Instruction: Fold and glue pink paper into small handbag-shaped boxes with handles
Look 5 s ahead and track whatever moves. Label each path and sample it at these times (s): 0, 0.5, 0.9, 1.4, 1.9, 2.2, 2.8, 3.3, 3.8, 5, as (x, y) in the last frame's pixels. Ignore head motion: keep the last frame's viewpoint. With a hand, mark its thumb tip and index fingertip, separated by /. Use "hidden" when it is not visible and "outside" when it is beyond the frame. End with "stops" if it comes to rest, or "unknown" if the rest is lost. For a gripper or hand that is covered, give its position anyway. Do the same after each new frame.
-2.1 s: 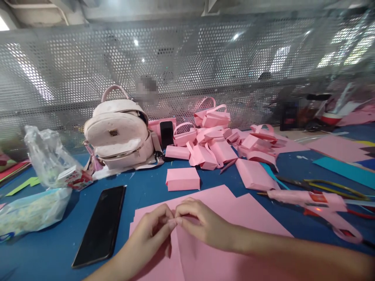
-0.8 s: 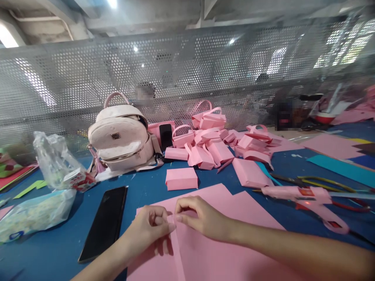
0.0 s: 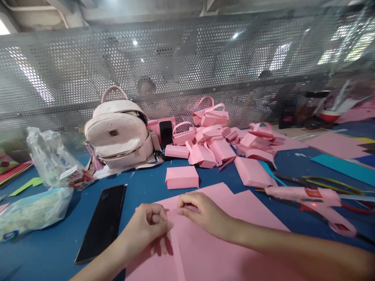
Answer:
pink paper sheet: (224, 250) (222, 249) (223, 249) (221, 252) (223, 256) (223, 256) (223, 257) (222, 248) (221, 243) (220, 240)
left hand: (179, 221)/(166, 229) (181, 223)/(168, 234) (183, 229)/(168, 238) (177, 217)/(166, 226) (173, 221)/(165, 230) (174, 220)/(167, 230) (178, 218)/(170, 230) (175, 215)/(166, 232) (181, 219)/(172, 237) (180, 233)/(163, 245)
right hand: (176, 209)/(183, 218) (177, 206)/(183, 214) (178, 204)/(183, 210) (181, 214)/(167, 192) (178, 219)/(168, 196) (176, 220)/(168, 196) (177, 221)/(168, 196) (184, 198)/(178, 197) (185, 195)/(182, 199) (186, 196)/(182, 199)

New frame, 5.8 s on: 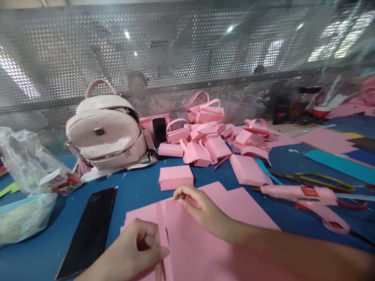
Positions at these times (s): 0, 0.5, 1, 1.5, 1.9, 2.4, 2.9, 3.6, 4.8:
pink paper sheet: (216, 247) (215, 247) (215, 246) (215, 246) (215, 248) (215, 250) (217, 253) (228, 269) outside
narrow pink paper strip: (163, 238) (162, 240) (160, 240) (161, 240) (161, 241) (164, 243) (156, 248) (160, 261) (176, 187)
left hand: (169, 250)/(153, 257) (167, 259)/(153, 260) (165, 269)/(152, 257) (164, 277)/(150, 260) (167, 279)/(151, 263) outside/(148, 272) outside/(149, 273) outside (155, 198)/(158, 196)

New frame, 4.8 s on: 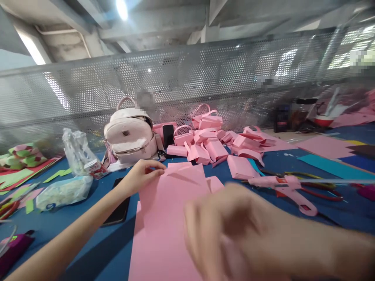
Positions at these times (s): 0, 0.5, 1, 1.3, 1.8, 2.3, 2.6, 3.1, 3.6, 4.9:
pink paper sheet: (173, 219) (195, 234) (188, 229) (154, 238) (144, 244) (135, 238) (134, 232) (140, 232) (142, 232) (149, 235)
narrow pink paper strip: (178, 167) (186, 183) (182, 190) (179, 196) (189, 232) (184, 230) (184, 227) (184, 226) stops
left hand: (165, 171)/(166, 173) (165, 196)/(166, 181) (157, 175)/(155, 175) (170, 188)/(167, 172) (178, 197)/(171, 204) (176, 205)/(170, 214) (176, 205)/(169, 215) (178, 205)/(176, 212) (175, 205)/(177, 210) (174, 205)/(175, 212)

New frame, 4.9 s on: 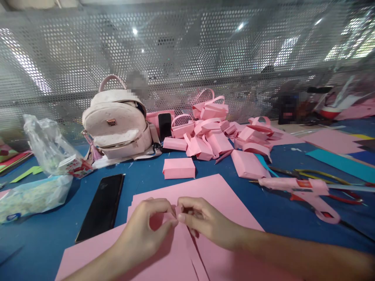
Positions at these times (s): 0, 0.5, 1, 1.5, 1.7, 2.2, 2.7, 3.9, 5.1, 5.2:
pink paper sheet: (141, 269) (144, 258) (148, 255) (152, 258) (153, 258) (152, 258) (155, 258) (157, 256) (156, 252) (156, 252)
narrow pink paper strip: (192, 251) (192, 248) (195, 245) (197, 244) (197, 244) (196, 243) (195, 242) (197, 239) (193, 231) (193, 230)
left hand: (174, 218)/(176, 229) (173, 216)/(173, 224) (171, 209)/(172, 217) (175, 218)/(174, 225) (173, 217)/(173, 222) (173, 219)/(177, 224) (175, 220)/(174, 223) (171, 215)/(171, 220) (170, 209)/(168, 216) (171, 209)/(169, 217)
right hand: (174, 217)/(184, 223) (174, 218)/(186, 218) (176, 217)/(187, 218) (176, 220)/(191, 221) (177, 217)/(187, 219) (179, 218)/(190, 220) (177, 220)/(185, 217) (176, 222)/(184, 219) (176, 220)/(187, 216) (177, 220)/(189, 216)

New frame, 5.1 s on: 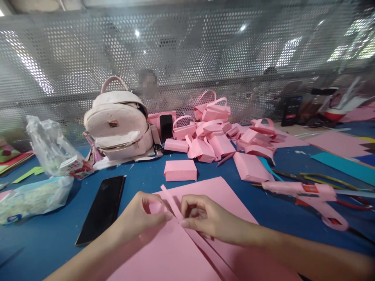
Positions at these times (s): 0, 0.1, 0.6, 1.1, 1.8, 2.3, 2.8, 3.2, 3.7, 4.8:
pink paper sheet: (157, 258) (158, 257) (155, 254) (115, 244) outside stops
narrow pink paper strip: (195, 237) (195, 236) (193, 231) (195, 222) (184, 228) (208, 242) (204, 213) (196, 210) (187, 200) (194, 199)
folded pink paper box: (180, 170) (180, 170) (180, 170) (180, 170) (180, 170) (182, 167) (194, 213) (192, 213) (191, 210) (199, 210)
left hand: (172, 213)/(170, 221) (172, 213)/(170, 221) (169, 211)/(168, 218) (128, 174)/(138, 163) (168, 180)/(177, 165) (181, 163)/(180, 157) (195, 200)/(189, 205) (175, 194)/(180, 188) (173, 193)/(176, 199) (174, 206)/(189, 196)
right hand: (178, 225)/(188, 221) (179, 225)/(191, 221) (178, 214)/(187, 214) (179, 206)/(188, 218) (183, 228)/(192, 246) (209, 241)/(210, 254) (224, 215)/(233, 226) (213, 206)/(213, 212) (200, 197)/(194, 200) (198, 198)/(191, 197)

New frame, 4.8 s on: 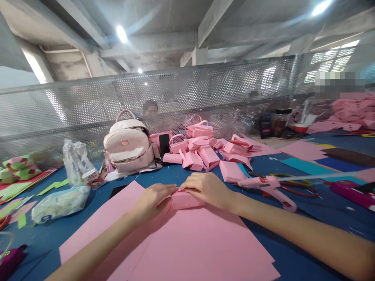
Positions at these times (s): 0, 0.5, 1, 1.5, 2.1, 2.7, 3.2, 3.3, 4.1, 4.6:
folded pink paper box: (187, 200) (189, 198) (187, 199) (187, 198) (193, 206) (184, 210) (181, 225) (182, 227) (178, 210) (177, 203)
left hand: (169, 196)/(180, 190) (168, 198)/(180, 190) (169, 198)/(180, 189) (170, 197)/(180, 195) (176, 201)/(176, 199) (169, 189)/(167, 194) (170, 205)/(169, 195) (170, 207)/(169, 196) (160, 198)/(161, 199) (157, 200)/(163, 205)
right hand: (184, 188)/(181, 190) (209, 185)/(201, 184) (200, 202)/(187, 188) (195, 201)/(186, 185) (198, 188)/(195, 193) (186, 190)/(186, 199) (183, 206)/(181, 211) (182, 209)/(181, 212) (191, 196)/(181, 195) (193, 195)/(182, 191)

